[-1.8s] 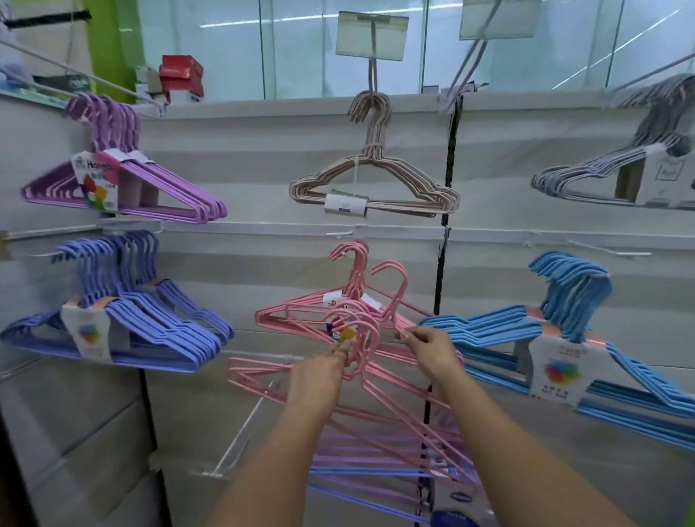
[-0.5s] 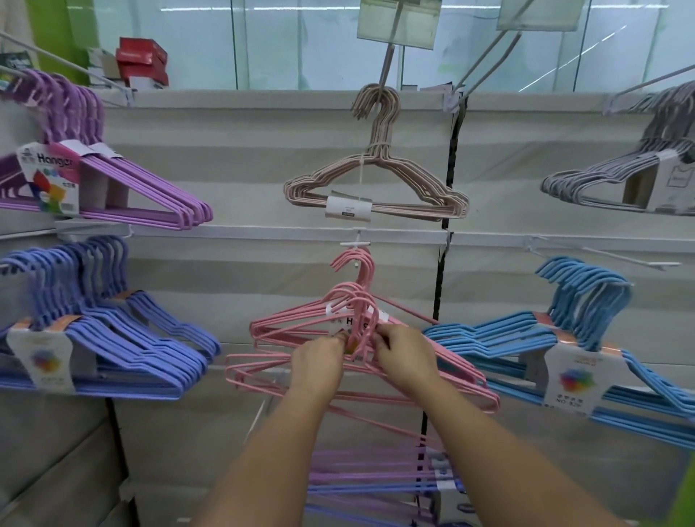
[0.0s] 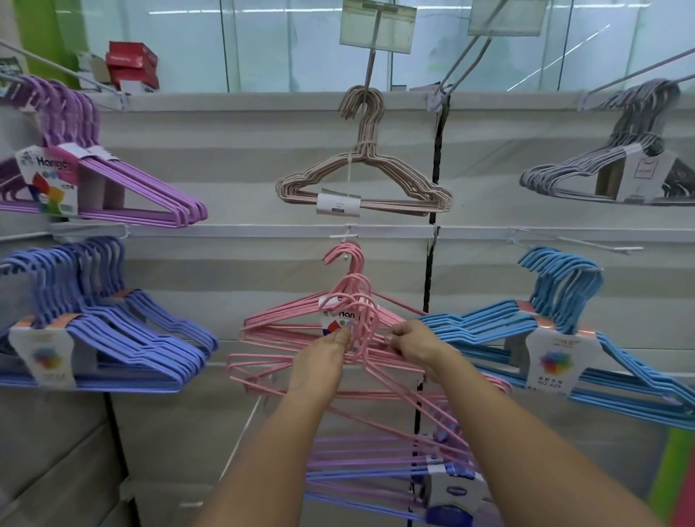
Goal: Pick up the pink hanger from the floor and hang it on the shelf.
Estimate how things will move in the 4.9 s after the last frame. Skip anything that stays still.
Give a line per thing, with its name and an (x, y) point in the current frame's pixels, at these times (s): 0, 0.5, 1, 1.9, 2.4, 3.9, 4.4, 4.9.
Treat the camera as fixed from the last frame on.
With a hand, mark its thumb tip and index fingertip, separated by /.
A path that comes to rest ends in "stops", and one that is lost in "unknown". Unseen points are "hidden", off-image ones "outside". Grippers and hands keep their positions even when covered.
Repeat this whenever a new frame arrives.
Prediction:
bunch of loose pink hangers: (358, 369) (359, 355) (348, 357) (349, 367) (374, 362) (353, 328) (346, 335) (342, 333)
labeled pack of pink hangers: (342, 317) (342, 317) (342, 317) (342, 317) (342, 317) (348, 312) (346, 320) (347, 334)
left hand: (340, 343)/(354, 321) (335, 327)/(345, 313) (315, 326)/(328, 309) (329, 337)/(339, 316) (356, 327)/(356, 315) (341, 309)/(332, 288) (332, 323)/(323, 294) (407, 417)/(394, 375)
right hand: (388, 342)/(385, 353) (390, 308)/(384, 313) (365, 310)/(363, 315) (361, 338)/(358, 351) (381, 325)/(384, 330) (360, 311)/(371, 300) (375, 320)/(384, 305) (488, 430)/(505, 401)

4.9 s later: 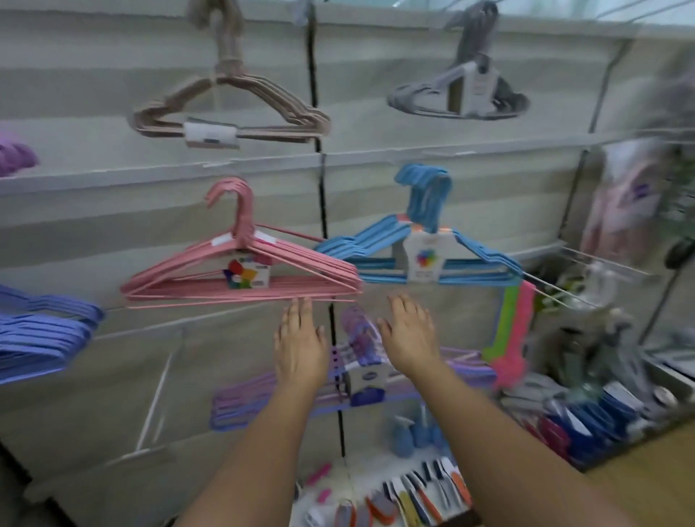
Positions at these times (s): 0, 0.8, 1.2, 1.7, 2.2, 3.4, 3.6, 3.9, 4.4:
left hand: (316, 324)/(300, 293) outside outside outside outside outside outside outside outside
right hand: (379, 316)/(391, 292) outside outside outside outside outside outside outside outside

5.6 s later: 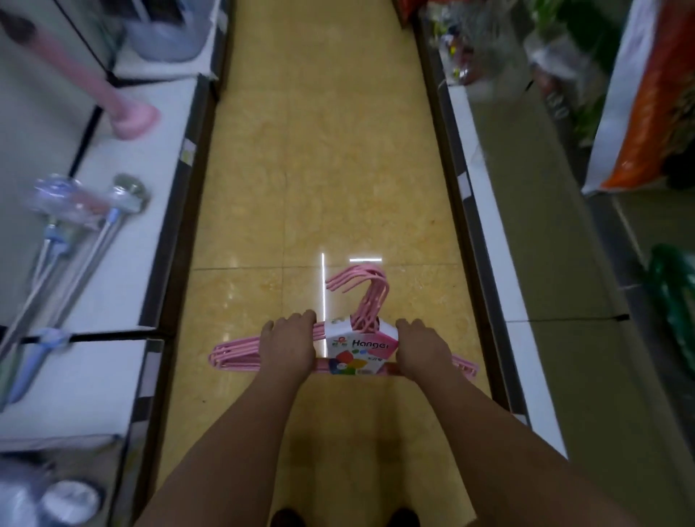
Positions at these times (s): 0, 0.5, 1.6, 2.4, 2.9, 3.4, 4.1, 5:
labeled pack of pink hangers: (358, 348) (292, 336) hidden hidden hidden hidden hidden hidden
left hand: (306, 341)/(311, 325) (84, 375)/(136, 286) unknown
right hand: (391, 357)/(398, 328) (374, 288)/(366, 290) unknown

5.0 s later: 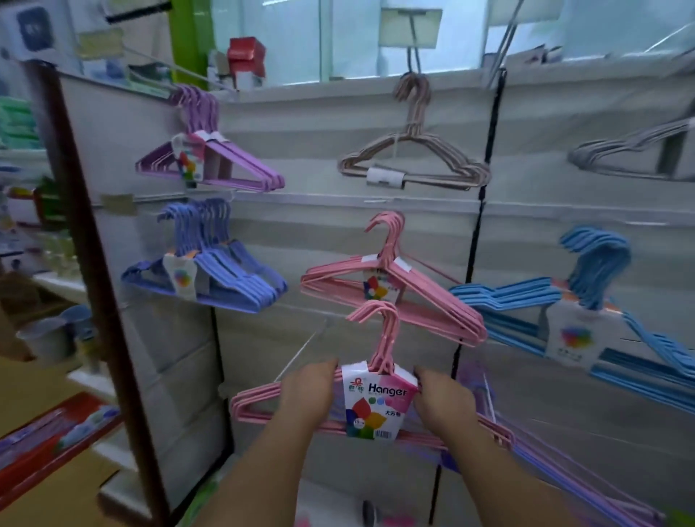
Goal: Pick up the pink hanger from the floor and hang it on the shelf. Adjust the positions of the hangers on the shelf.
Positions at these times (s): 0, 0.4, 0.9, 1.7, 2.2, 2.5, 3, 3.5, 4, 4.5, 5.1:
labeled pack of pink hangers: (376, 402) (392, 364) (407, 299) (380, 291) (384, 295) (384, 293) (373, 294) stops
left hand: (324, 376)/(335, 368) (344, 325)/(354, 315) (377, 270)/(376, 250) (346, 279)/(348, 260) (351, 276)/(349, 252) (378, 273)/(375, 255) (511, 311)/(509, 290) (578, 308)/(545, 279) (586, 302)/(555, 278) (584, 303)/(546, 279) (542, 275)/(532, 276)
right hand: (416, 389)/(412, 383) (436, 354)/(431, 342) (452, 284)/(447, 279) (415, 278)/(412, 272) (417, 284)/(418, 273) (419, 299)/(427, 282) (587, 329)/(606, 315) (601, 316)/(635, 297) (596, 294)/(609, 277) (605, 299)/(608, 284) (568, 286)/(585, 273)

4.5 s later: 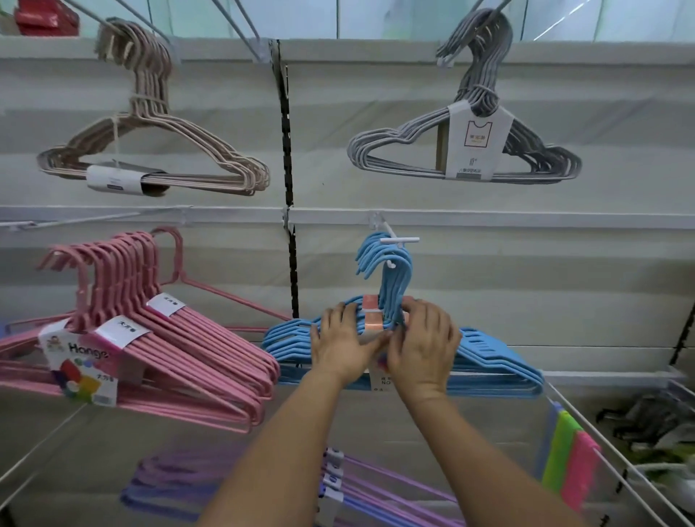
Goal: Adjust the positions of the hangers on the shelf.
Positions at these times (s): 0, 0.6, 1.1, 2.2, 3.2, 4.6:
bundle of light blue hangers: (386, 350) (388, 355) (396, 351) (391, 349) (384, 336) (378, 335)
single pink hanger: (195, 288) (195, 288) (193, 287) (176, 290) stops
left hand: (387, 329)/(355, 301) (346, 297)/(343, 296) (277, 314)/(286, 297) (374, 308)/(359, 288) (375, 305)/(356, 284) (376, 260)/(365, 232)
right hand: (397, 327)/(404, 306) (363, 313)/(390, 289) (376, 308)/(391, 300) (370, 306)/(386, 303) (392, 291)/(393, 291) (383, 251)/(388, 239)

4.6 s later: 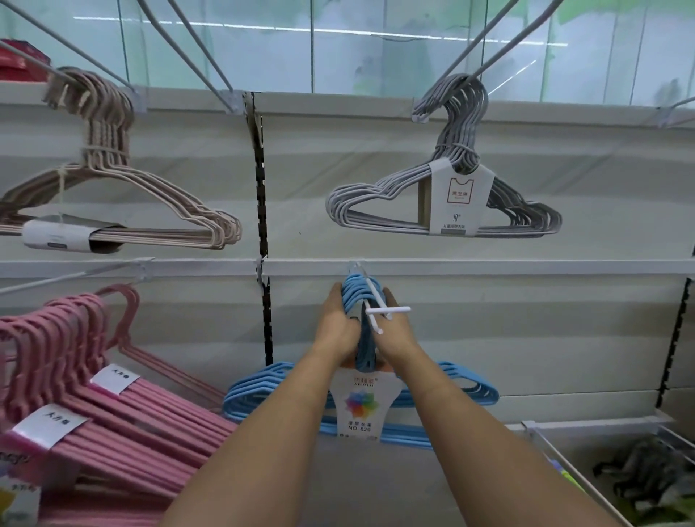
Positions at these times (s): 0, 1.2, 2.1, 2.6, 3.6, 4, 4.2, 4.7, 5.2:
bunch of loose pink hangers: (76, 411) (47, 431) (116, 416) (153, 410) (119, 430) (137, 425) (135, 422) (91, 417) (77, 421)
labeled pack of pink hangers: (16, 484) (4, 470) (85, 455) (133, 457) (80, 488) (109, 481) (105, 474) (43, 472) (31, 479)
labeled pack of pink hangers: (111, 387) (111, 387) (109, 390) (148, 383) (124, 399) (141, 395) (131, 392) (69, 391) (54, 395)
single pink hanger: (132, 353) (132, 353) (122, 354) (131, 361) (111, 367) hidden hidden hidden hidden
left hand: (358, 316)/(345, 284) outside (26, 339)/(47, 345) (86, 339)/(108, 334) (67, 356)/(76, 370) (75, 362)/(94, 383) (76, 362)/(102, 364) outside/(85, 301) (18, 288)/(62, 313)
right hand: (365, 306)/(370, 291) (58, 447)/(155, 379) (117, 350)/(147, 356) (154, 346)/(178, 348) (132, 383)/(163, 400) (175, 376)/(191, 384) (119, 353)/(115, 371) (93, 292)/(80, 319) (90, 294)/(47, 313)

